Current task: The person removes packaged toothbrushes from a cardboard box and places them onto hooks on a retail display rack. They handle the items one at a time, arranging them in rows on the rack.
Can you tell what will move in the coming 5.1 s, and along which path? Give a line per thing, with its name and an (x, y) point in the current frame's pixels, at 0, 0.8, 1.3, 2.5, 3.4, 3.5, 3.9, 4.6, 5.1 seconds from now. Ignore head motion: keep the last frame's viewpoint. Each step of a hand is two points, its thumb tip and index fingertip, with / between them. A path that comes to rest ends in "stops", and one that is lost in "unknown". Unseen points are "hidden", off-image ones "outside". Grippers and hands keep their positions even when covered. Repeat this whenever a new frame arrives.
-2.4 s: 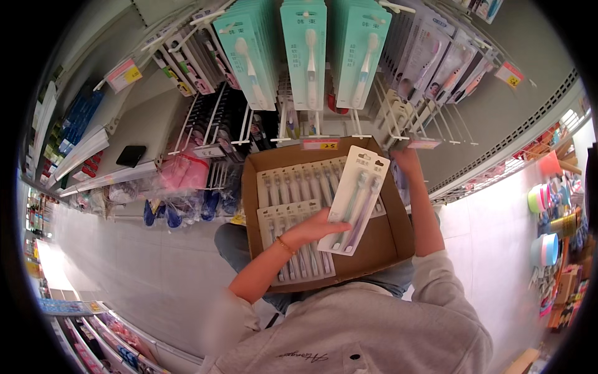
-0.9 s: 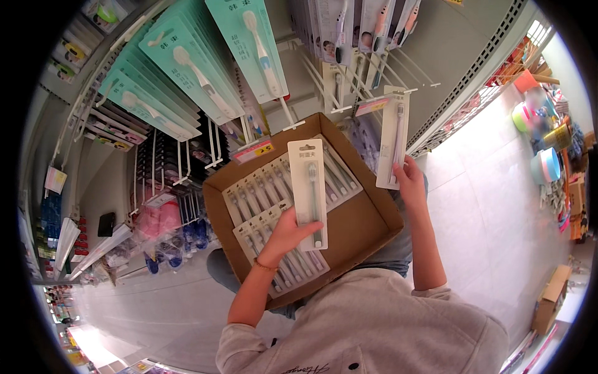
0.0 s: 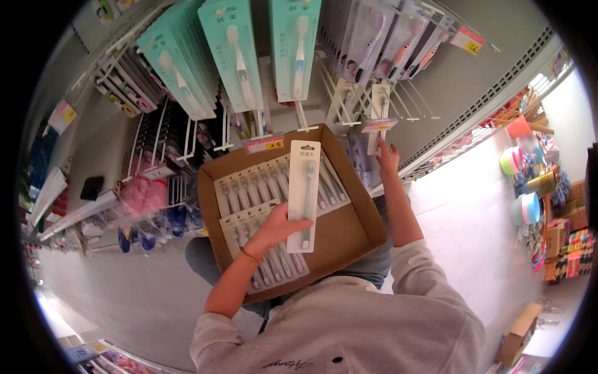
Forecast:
purple toothbrush in white pack: (378, 119) (366, 99) stops
green toothbrush in white pack: (304, 196) (309, 191) (380, 171) (394, 125) (397, 110) (399, 108) (386, 98) stops
left hand: (309, 223)/(310, 210) (308, 217)/(312, 212) (305, 230)/(306, 213) (285, 232)/(286, 216) (274, 218)/(271, 200) (274, 217)/(271, 199) (266, 214)/(268, 200) (255, 198)/(263, 182) (259, 199)/(266, 183)
right hand: (381, 140)/(388, 143) (325, 227)/(323, 221) (380, 196)/(374, 193) (395, 145)/(388, 141) (394, 138)/(404, 127) (396, 128)/(406, 117) (383, 118)/(388, 110) (275, 202)/(275, 189) (264, 207)/(267, 202)

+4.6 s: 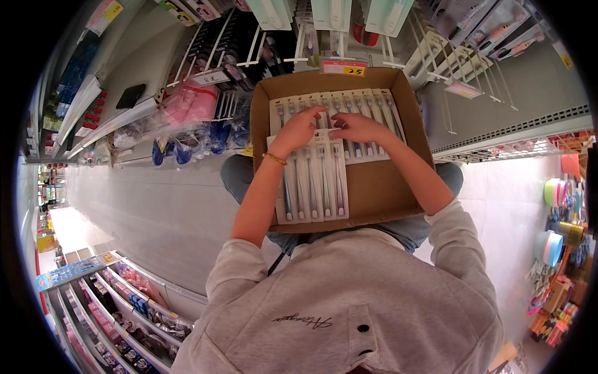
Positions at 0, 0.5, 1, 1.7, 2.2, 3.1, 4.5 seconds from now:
purple toothbrush in white pack: (338, 180) (338, 180) (364, 178) (393, 150) (402, 142) (447, 134) (445, 118)
green toothbrush in white pack: (326, 181) (326, 181) (350, 173) (381, 141) (374, 129) (377, 134) (372, 133)
gray-blue toothbrush in white pack: (313, 182) (313, 182) (335, 167) (365, 129) (354, 125) stops
left hand: (310, 126)/(324, 112) (314, 129)/(325, 114) (335, 139)/(335, 119) (358, 158)/(361, 144) (356, 146)/(360, 136) (359, 149)/(363, 138) (361, 149)/(366, 137)
right hand: (331, 135)/(333, 123) (317, 139)/(321, 135) (358, 134)/(362, 133) (414, 130)/(416, 118) (392, 158)/(393, 151) (446, 153)/(452, 144) (445, 137)/(447, 132)

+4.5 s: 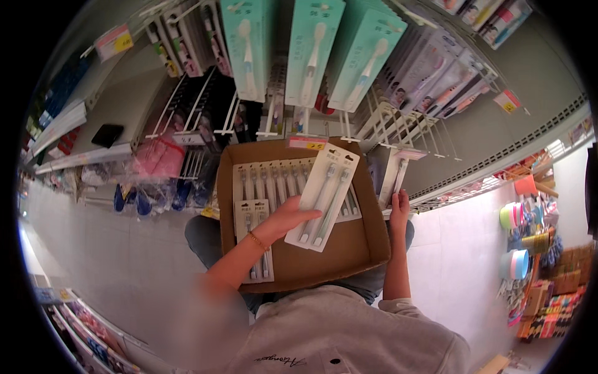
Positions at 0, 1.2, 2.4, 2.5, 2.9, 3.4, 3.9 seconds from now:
purple toothbrush in white pack: (395, 178) (397, 129) (397, 129) (397, 129) (397, 129) hidden hidden
green toothbrush in white pack: (332, 201) (332, 200) (408, 182) (409, 182) (403, 164) (406, 129) (406, 129)
gray-blue toothbrush in white pack: (315, 195) (315, 194) (321, 200) (321, 201) (319, 206) (323, 207) (369, 202)
right hand: (396, 195)/(397, 190) (376, 189)/(382, 176) (406, 203)/(405, 199) (406, 203)/(406, 199) (401, 183)/(401, 182) (378, 190)/(379, 180) (359, 221)/(355, 213)

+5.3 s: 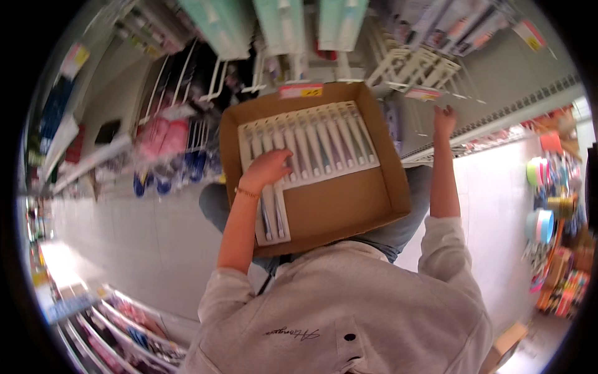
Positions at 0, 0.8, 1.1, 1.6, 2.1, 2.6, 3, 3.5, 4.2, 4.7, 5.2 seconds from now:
gray toothbrush in white pack: (279, 211) (278, 194) (288, 198) (290, 196) (321, 173) (376, 137) (412, 142) (419, 133) (400, 92) (390, 75) (386, 68)
blue toothbrush in white pack: (266, 216) (266, 205) (268, 207) (269, 205) (297, 183) (307, 169) (310, 176) (308, 179) (306, 180) (311, 188) (319, 180)
left hand: (286, 173)/(288, 157) (263, 160)/(261, 149) (269, 164)/(264, 155) (267, 160)/(273, 149) (285, 142)/(288, 138) (276, 130)/(279, 132) (284, 136)/(286, 139) (289, 138)/(290, 141) (297, 144)/(298, 147) (304, 147)/(305, 152) (299, 143)/(300, 147)
right hand: (432, 104)/(442, 103) (357, 142)/(355, 137) (354, 147)/(351, 142) (349, 154)/(346, 149) (327, 185)/(324, 174) (374, 149)/(374, 140) (412, 150)/(412, 141) (421, 140)/(422, 137) (403, 101)/(406, 104) (387, 86)/(395, 88) (349, 175)/(348, 159)

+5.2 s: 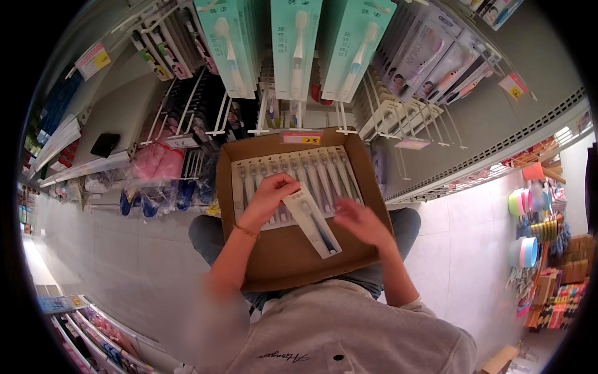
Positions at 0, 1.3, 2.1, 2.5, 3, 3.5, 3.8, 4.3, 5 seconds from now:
blue toothbrush in white pack: (313, 221) (416, 176) (415, 121) hidden hidden hidden hidden hidden hidden
left hand: (295, 184)/(296, 188) (297, 206)/(299, 205) (295, 215)/(301, 207) (295, 225)/(300, 214) stops
right hand: (339, 217)/(339, 202) (415, 186)/(415, 180) (388, 161)/(397, 154) (338, 190)/(348, 184) (337, 192)/(358, 173) (336, 186)/(357, 169) (334, 186)/(354, 172) (333, 184)/(351, 176) (344, 181)/(362, 166)

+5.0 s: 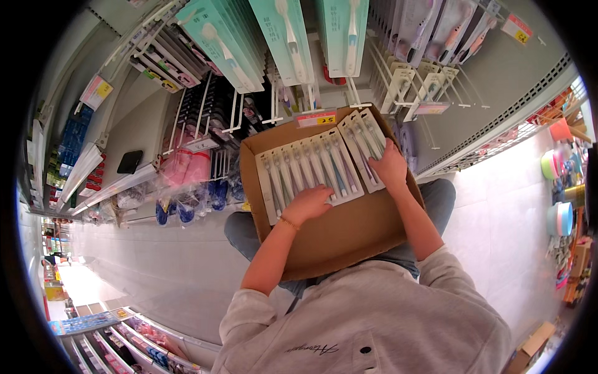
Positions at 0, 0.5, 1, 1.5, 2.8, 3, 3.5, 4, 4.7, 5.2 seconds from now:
green toothbrush in white pack: (381, 144) (361, 152) (398, 164) (467, 149) (450, 86) stops
green toothbrush in white pack: (371, 149) (349, 159) (357, 172) (368, 186) (366, 180) (371, 180) (425, 155) (430, 148) (417, 120) (405, 102)
purple toothbrush in white pack: (361, 155) (334, 169) (338, 181) (346, 190) (344, 186) (349, 189) (347, 182) stops
left hand: (328, 207)/(331, 194) (335, 172)/(339, 166) (335, 180)/(341, 174) (344, 193)/(350, 186) (343, 189)/(348, 185) (346, 190)/(352, 185) (342, 186)/(349, 182) stops
right hand: (372, 159)/(388, 141) (354, 173)/(357, 153) (405, 164)/(401, 156) (470, 158)/(467, 149) (404, 180)/(403, 168) (371, 208)/(371, 195) (426, 171)/(427, 161) (432, 170)/(433, 159) (419, 137)/(426, 130) (405, 129)/(417, 117)

